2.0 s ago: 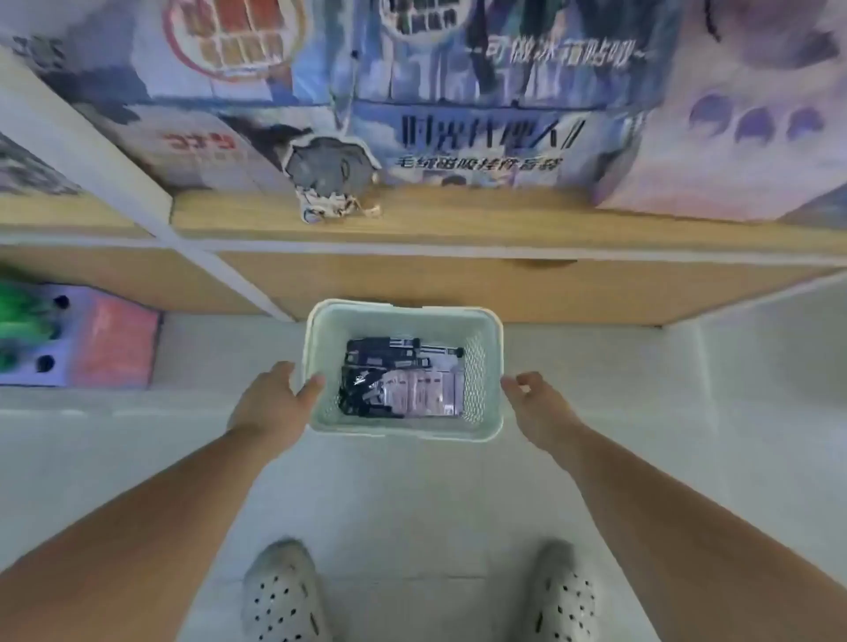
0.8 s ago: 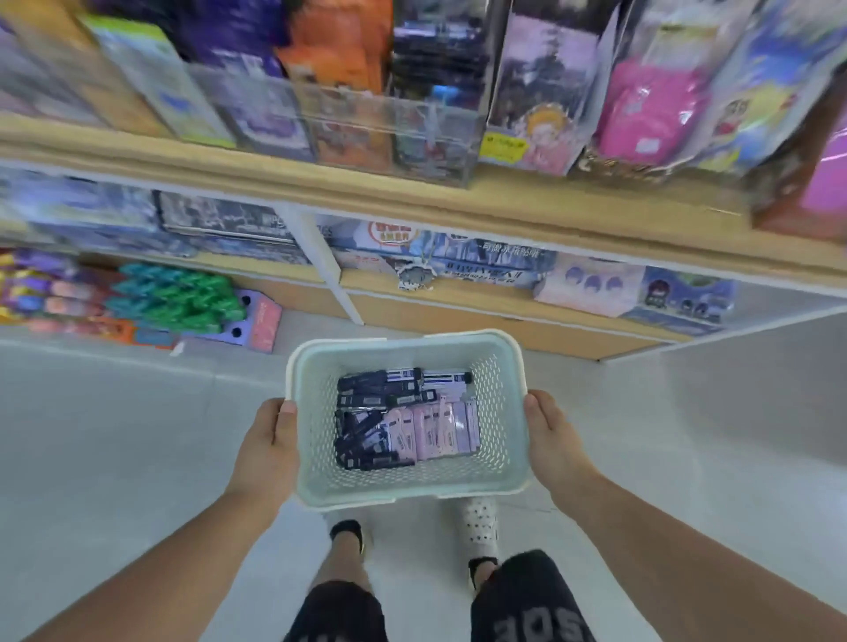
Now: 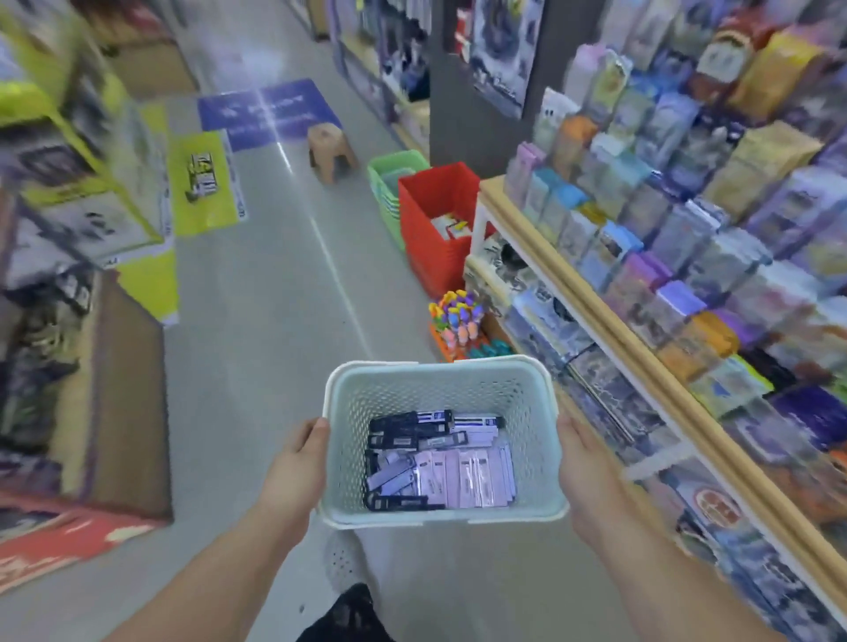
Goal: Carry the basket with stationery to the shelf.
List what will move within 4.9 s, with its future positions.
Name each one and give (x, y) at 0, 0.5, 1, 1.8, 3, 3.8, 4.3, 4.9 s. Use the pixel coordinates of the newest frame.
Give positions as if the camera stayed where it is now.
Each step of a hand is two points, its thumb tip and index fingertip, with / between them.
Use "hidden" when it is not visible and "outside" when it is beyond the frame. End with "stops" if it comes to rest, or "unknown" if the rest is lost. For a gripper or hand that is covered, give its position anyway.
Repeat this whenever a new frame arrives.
pale green plastic basket: (442, 442) (268, 262) (245, 144) (238, 53) outside (362, 10) (372, 68) (385, 129)
bunch of pink pencil lead cases: (458, 478) (278, 292) (259, 168) (244, 72) (295, 8) (363, 24) (373, 80) (384, 139)
left hand: (321, 418)/(338, 423) (166, 246)/(182, 256) (167, 139)/(174, 136) (184, 38)/(192, 40) outside outside (367, 56)/(366, 61) (381, 116)/(381, 120)
right hand: (562, 415)/(547, 405) (353, 240)/(343, 249) (311, 130)/(303, 139) (287, 47)/(286, 58) outside/(321, 3) (385, 17)/(383, 25) (388, 72)/(386, 83) (396, 137)/(391, 140)

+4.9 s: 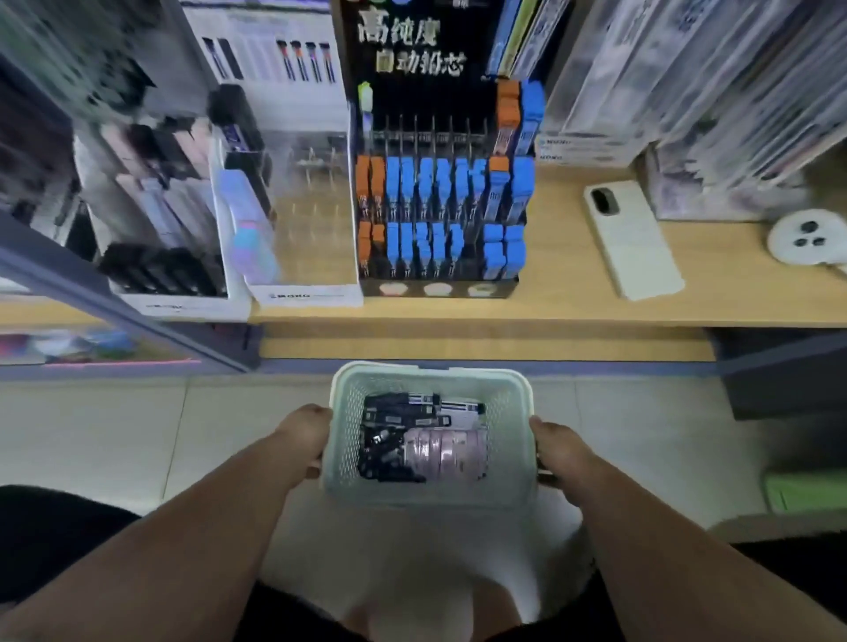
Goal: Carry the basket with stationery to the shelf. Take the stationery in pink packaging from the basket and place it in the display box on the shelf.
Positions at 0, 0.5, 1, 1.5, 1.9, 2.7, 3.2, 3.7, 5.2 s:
bunch of pink pencil lead cases: (443, 453) (439, 452) (416, 450) (419, 446) (419, 447) (417, 450) (416, 450) (414, 448) (384, 424)
left hand: (328, 418)/(341, 428) (322, 417)/(338, 424) (324, 416)/(333, 427) (324, 415)/(331, 428) (324, 416)/(328, 429) (324, 419)/(328, 433) (324, 419)/(329, 434) (324, 419)/(328, 433) (365, 345)/(421, 355)
right hand: (531, 419)/(517, 441) (525, 406)/(516, 423) (399, 440)/(408, 427) (414, 445)/(439, 418) (406, 452)/(437, 434) (409, 447)/(440, 443) (402, 444)/(440, 432) (394, 445)/(426, 442) (364, 343)/(398, 374)

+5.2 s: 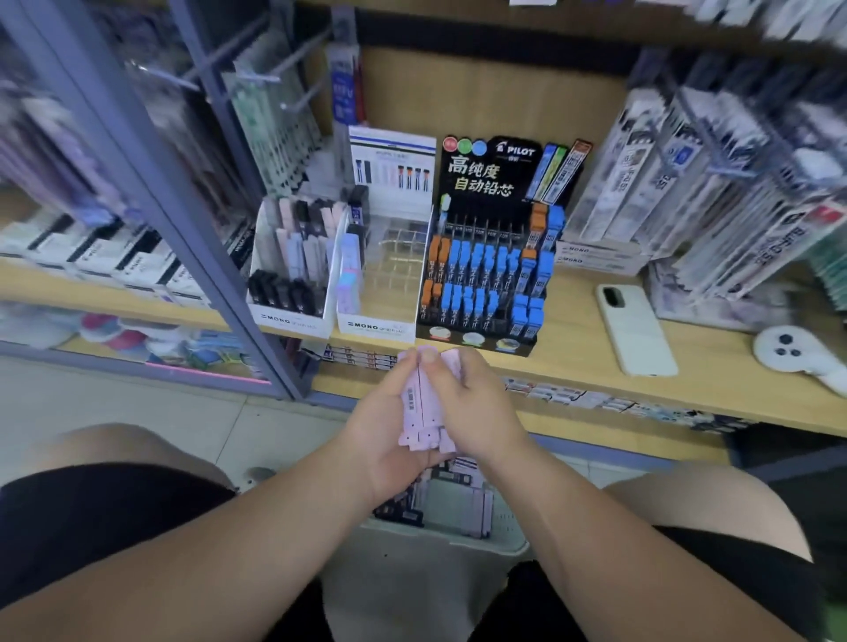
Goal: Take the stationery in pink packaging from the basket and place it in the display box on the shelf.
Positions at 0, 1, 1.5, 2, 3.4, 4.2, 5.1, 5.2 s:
bunch of pink pencil lead cases: (426, 404) (385, 311) (373, 302) (374, 298) (337, 269) (333, 265) (360, 271) (362, 275)
pale pink pencil lead case: hidden (414, 294) (409, 283) (411, 278) (409, 197) (402, 214) stops
left hand: (422, 350)/(458, 365) (402, 298)/(415, 296) (390, 288)/(407, 284) (387, 283)/(395, 282) (349, 256)/(352, 245) (346, 249)/(349, 237) (378, 265)/(387, 246) (379, 266)/(387, 251)
right hand: (424, 345)/(439, 378) (417, 273)/(405, 276) (408, 262)/(407, 266) (415, 254)/(411, 246) (421, 187)/(419, 175) (411, 201)/(413, 196) (375, 245)/(380, 260) (384, 249)/(383, 257)

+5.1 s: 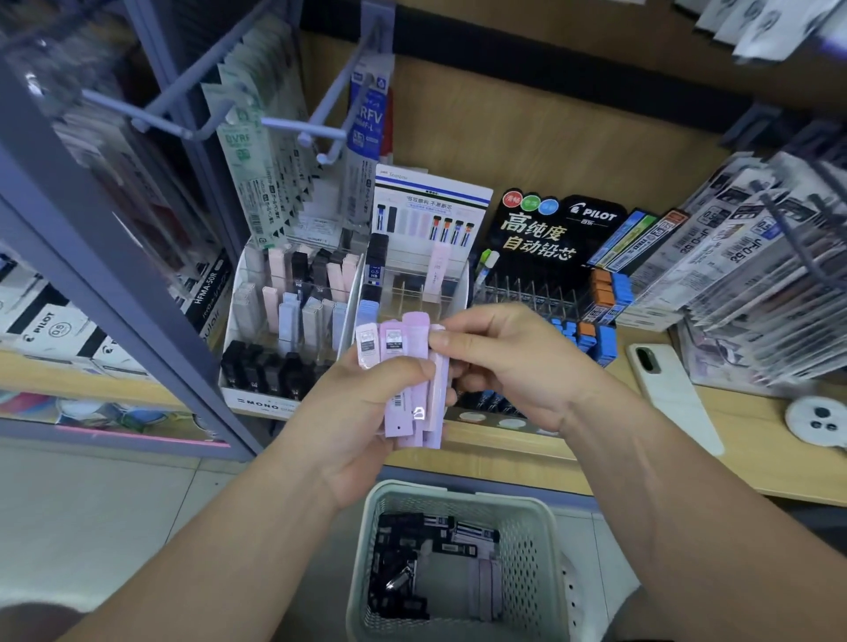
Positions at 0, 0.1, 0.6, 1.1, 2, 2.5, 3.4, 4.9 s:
bunch of pink pencil lead cases: (405, 377) (404, 378) (396, 376) (384, 372) (373, 363) (374, 358) (403, 378) (375, 366)
pale pink pencil lead case: (437, 363) (436, 358) (442, 339) (454, 306) (438, 272) (434, 273) stops
lavender pencil lead case: hidden hidden (426, 396) (415, 387) (407, 375) (410, 368) (450, 343) (453, 276)
left hand: (430, 369)/(442, 341) (430, 368)/(436, 342) (424, 363)/(422, 336) (408, 358)/(401, 333) (399, 344)/(391, 314) (400, 342)/(393, 309) (434, 365)/(429, 341) (407, 353)/(397, 331)
right hand: (427, 342)/(423, 351) (430, 339)/(426, 345) (452, 309)/(435, 295) (471, 278)/(467, 257) (450, 258)/(445, 235) (451, 259)/(448, 246) (453, 315)/(448, 295) (464, 263)/(464, 256)

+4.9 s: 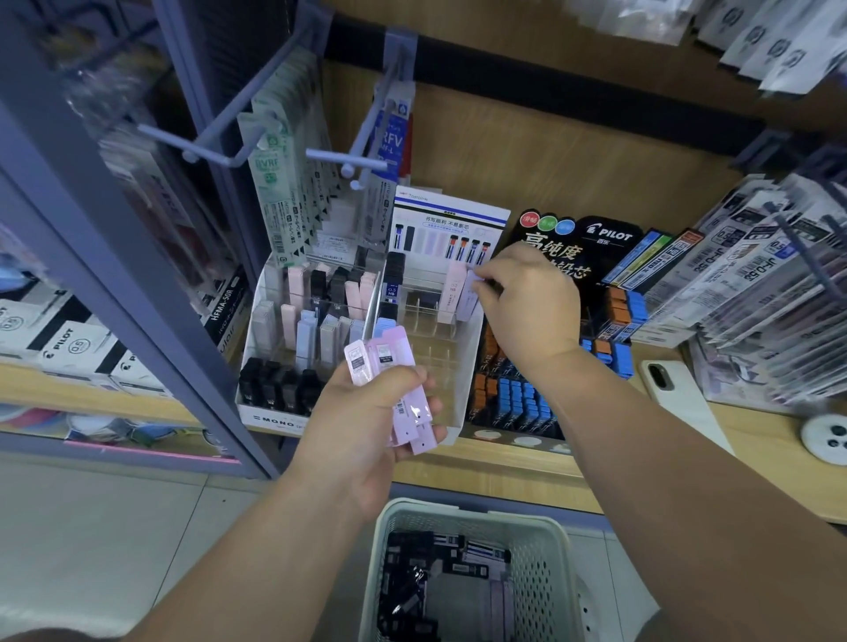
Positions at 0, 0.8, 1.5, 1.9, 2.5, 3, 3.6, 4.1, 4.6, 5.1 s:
bunch of pink pencil lead cases: (396, 385) (414, 401) (407, 418) (381, 406) (375, 416) (380, 417) (394, 423) (379, 424) (374, 418) (366, 414)
pink pencil lead case: hidden (442, 393) (452, 408) (472, 366) (439, 384) (435, 393) (436, 390) (438, 393) (433, 404) (432, 414)
left hand: (428, 372)/(417, 350) (469, 398)/(447, 360) (462, 408)/(441, 386) (426, 398)/(401, 372) (423, 407)/(400, 380) (428, 412)/(406, 382) (444, 425)/(425, 392) (425, 427)/(405, 394) (420, 415)/(398, 383) (412, 411)/(388, 378)
right hand: (479, 281)/(479, 274) (440, 366)/(442, 362) (458, 372)/(453, 381) (483, 340)/(478, 323) (450, 379)/(442, 371) (443, 376)/(437, 376) (439, 364)/(440, 371) (465, 393)/(467, 385) (439, 386)/(443, 388) (450, 383)/(444, 390)

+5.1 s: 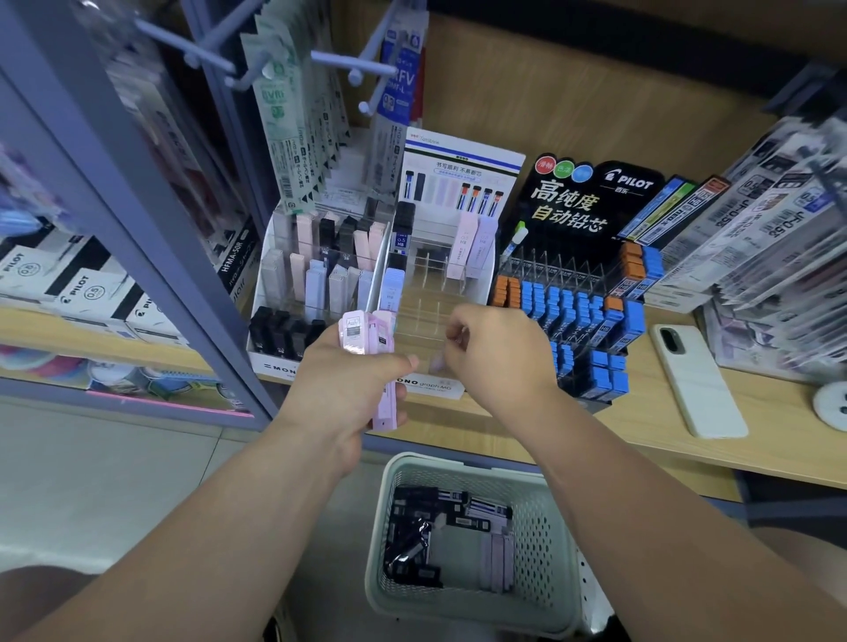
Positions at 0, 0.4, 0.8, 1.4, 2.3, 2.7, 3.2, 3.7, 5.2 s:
bunch of pink pencil lead cases: (375, 360) (379, 363) (402, 371) (411, 374) (384, 360) (399, 367) (385, 354) (379, 350) (375, 354)
pink pencil lead case: (439, 359) (440, 348) (445, 337) stops
pink pencil lead case: hidden hidden hidden (434, 377) (456, 339) (448, 339) (443, 340) (442, 345) (449, 331)
pink pencil lead case: hidden hidden hidden hidden hidden (412, 380) (401, 366) (402, 363) (452, 345)
left hand: (420, 358)/(397, 327) (426, 362)/(404, 332) (450, 377)/(435, 344) (469, 369)/(457, 338) (416, 344)/(406, 324) (422, 367)/(428, 339) (411, 353)/(406, 319) (414, 354)/(403, 319) (391, 340)/(403, 330)
right hand: (458, 335)/(452, 342) (457, 337)/(448, 345) (457, 309)/(453, 311) (439, 356)/(442, 364) (469, 324)/(462, 306) (456, 327)/(451, 323) (455, 323)/(450, 324) (450, 332)/(449, 337) (470, 334)/(470, 327)

